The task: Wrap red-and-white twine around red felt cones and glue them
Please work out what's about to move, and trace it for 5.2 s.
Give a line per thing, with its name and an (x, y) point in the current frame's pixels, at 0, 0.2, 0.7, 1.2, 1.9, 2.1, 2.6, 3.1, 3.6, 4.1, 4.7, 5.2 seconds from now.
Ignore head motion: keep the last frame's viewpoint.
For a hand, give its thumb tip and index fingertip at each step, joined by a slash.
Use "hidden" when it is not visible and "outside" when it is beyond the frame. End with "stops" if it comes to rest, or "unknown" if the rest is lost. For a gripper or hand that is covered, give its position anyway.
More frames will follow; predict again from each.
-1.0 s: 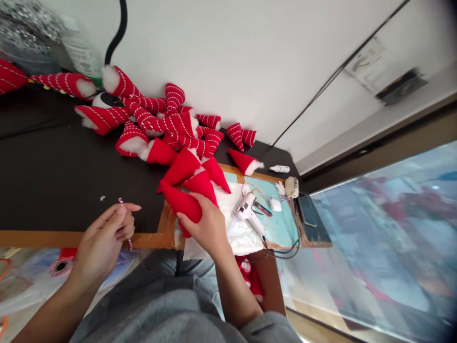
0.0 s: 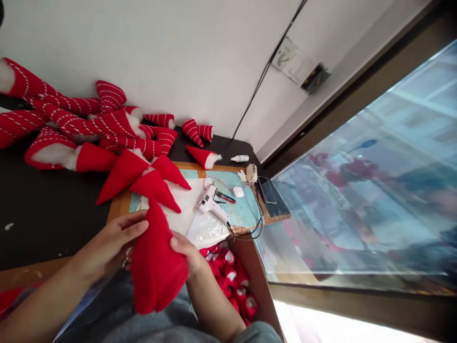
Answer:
red felt cone: (157, 261) (154, 245) (114, 238) (116, 245) (115, 248) (113, 250) (113, 252) (111, 257) (126, 249) (135, 249) (120, 257) (127, 250)
red-and-white twine: (127, 259) (126, 254) (115, 236) (106, 220) (108, 222) (107, 222) (105, 223) (108, 231) (111, 240) (114, 250) (102, 224) hidden
white hot glue gun: (211, 203) (211, 203) (210, 199) (174, 237) (175, 243) (175, 244) (174, 247) (186, 218) (197, 210) (188, 212) stops
left hand: (153, 219)/(158, 215) (146, 217)/(147, 216) (119, 211)/(120, 209) (127, 218)/(129, 222) (128, 220)/(128, 224) (128, 220)/(126, 225) (128, 219)/(127, 224) (125, 219)/(128, 223) (134, 219)/(137, 217) (114, 216)/(117, 210) (108, 220)/(91, 216) (128, 235)/(139, 229)
right hand: (169, 239)/(146, 233) (174, 226)/(168, 223) (211, 211)/(212, 200) (160, 248)/(166, 255) (161, 251)/(170, 260) (164, 252)/(174, 260) (157, 258)/(168, 260) (182, 223)/(184, 223) (201, 220)/(200, 200) (134, 232)/(146, 218) (124, 239)/(131, 225) (135, 231)/(138, 212)

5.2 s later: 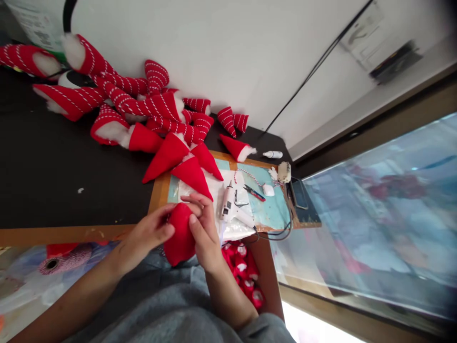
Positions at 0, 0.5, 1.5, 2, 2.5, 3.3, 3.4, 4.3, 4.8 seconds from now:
red felt cone: (180, 233) (162, 213) (156, 208) (159, 209) (166, 216) (185, 230) (184, 234) (179, 228) (174, 235)
white hot glue gun: (231, 206) (231, 202) (213, 233) (217, 225) (236, 198) (234, 207) stops
left hand: (179, 219)/(183, 213) (176, 204)/(173, 194) (168, 202)/(173, 189) (170, 202)/(173, 194) (175, 200)/(171, 195) (165, 190)/(159, 178) (163, 190)/(154, 178) (163, 202)/(159, 201) (175, 198)/(170, 198)
right hand: (185, 216)/(187, 198) (242, 222)/(235, 203) (205, 238)/(207, 240) (206, 231)/(209, 234) (248, 210)/(240, 201) (187, 219)/(188, 207) (184, 220)/(185, 209) (178, 210)/(184, 201) (174, 213)/(178, 208)

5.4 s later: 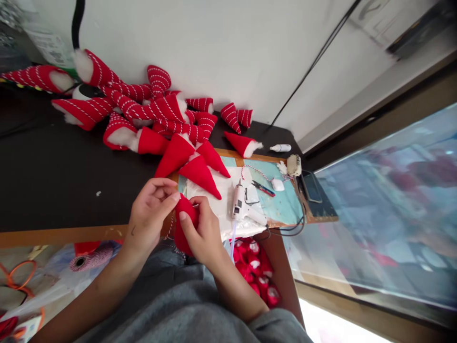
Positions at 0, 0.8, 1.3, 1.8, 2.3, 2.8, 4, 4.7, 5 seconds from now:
red felt cone: (185, 226) (187, 222) (200, 228) (196, 230) (196, 236) (194, 238) (195, 249) (188, 237) (191, 245)
red-and-white twine: (171, 225) (169, 230) (188, 200) (190, 202) (192, 206) (188, 211) (179, 211) (179, 211) (178, 215)
left hand: (181, 192)/(174, 186) (182, 193)/(179, 188) (186, 206)/(181, 201) (182, 201)/(179, 204) (188, 199)/(191, 192) (194, 216)/(198, 194) (191, 221)/(194, 217) (183, 218)/(188, 216) (179, 223)/(186, 218)
right hand: (178, 213)/(185, 205) (173, 220)/(188, 206) (203, 210)/(203, 195) (196, 213)/(196, 206) (199, 218)/(192, 214) (195, 223)/(186, 217) (194, 221)/(186, 219) (181, 241)/(193, 214) (188, 232)/(186, 228)

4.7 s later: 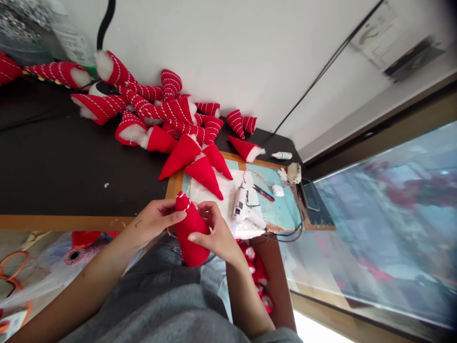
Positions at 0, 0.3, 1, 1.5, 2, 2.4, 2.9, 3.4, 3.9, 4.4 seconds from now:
red felt cone: (191, 232) (195, 239) (188, 272) (190, 287) (185, 278) (183, 257) (188, 259) (193, 261) (192, 248) (190, 264)
red-and-white twine: (185, 206) (184, 209) (184, 240) (183, 263) (179, 255) (173, 238) (177, 243) (181, 242) (185, 241) (186, 255)
left hand: (190, 212)/(192, 212) (186, 216)/(190, 213) (185, 249)/(191, 237) (183, 274)/(191, 259) (179, 267)/(186, 248) (179, 247)/(182, 236) (177, 254)/(182, 243) unknown
right hand: (186, 234)/(197, 210) (193, 226)/(190, 224) (194, 249)/(184, 247) (194, 273)/(182, 267) (192, 266)/(182, 257) (189, 275)/(195, 237) (216, 253)/(197, 238) (206, 252)/(194, 248) (183, 272)/(204, 238) (207, 267)/(199, 251)

